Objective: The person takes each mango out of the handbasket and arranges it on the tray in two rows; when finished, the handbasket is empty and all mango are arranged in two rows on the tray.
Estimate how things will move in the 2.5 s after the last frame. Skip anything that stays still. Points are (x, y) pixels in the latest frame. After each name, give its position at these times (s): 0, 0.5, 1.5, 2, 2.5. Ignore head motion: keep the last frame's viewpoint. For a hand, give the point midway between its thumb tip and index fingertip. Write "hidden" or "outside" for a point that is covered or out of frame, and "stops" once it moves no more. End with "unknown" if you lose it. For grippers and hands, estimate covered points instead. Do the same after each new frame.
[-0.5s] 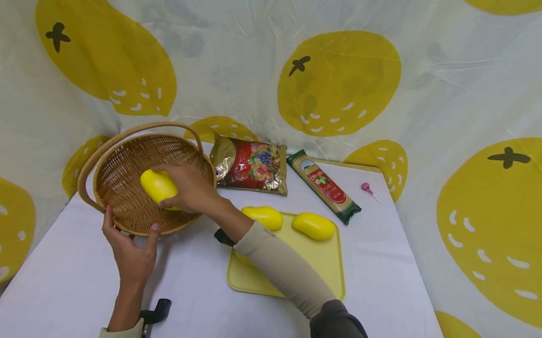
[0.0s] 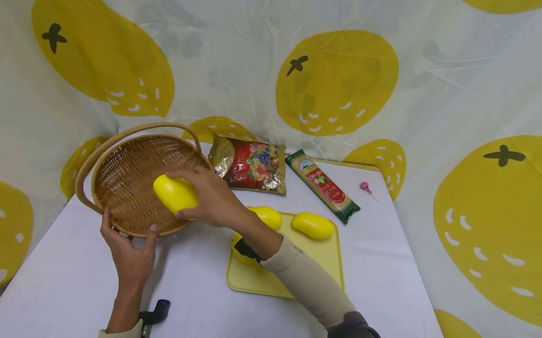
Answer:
yellow mango: (176, 194) (207, 205) (267, 226) (292, 239) (303, 253)
right hand: (175, 195) (206, 206) (268, 226) (295, 239) (305, 253)

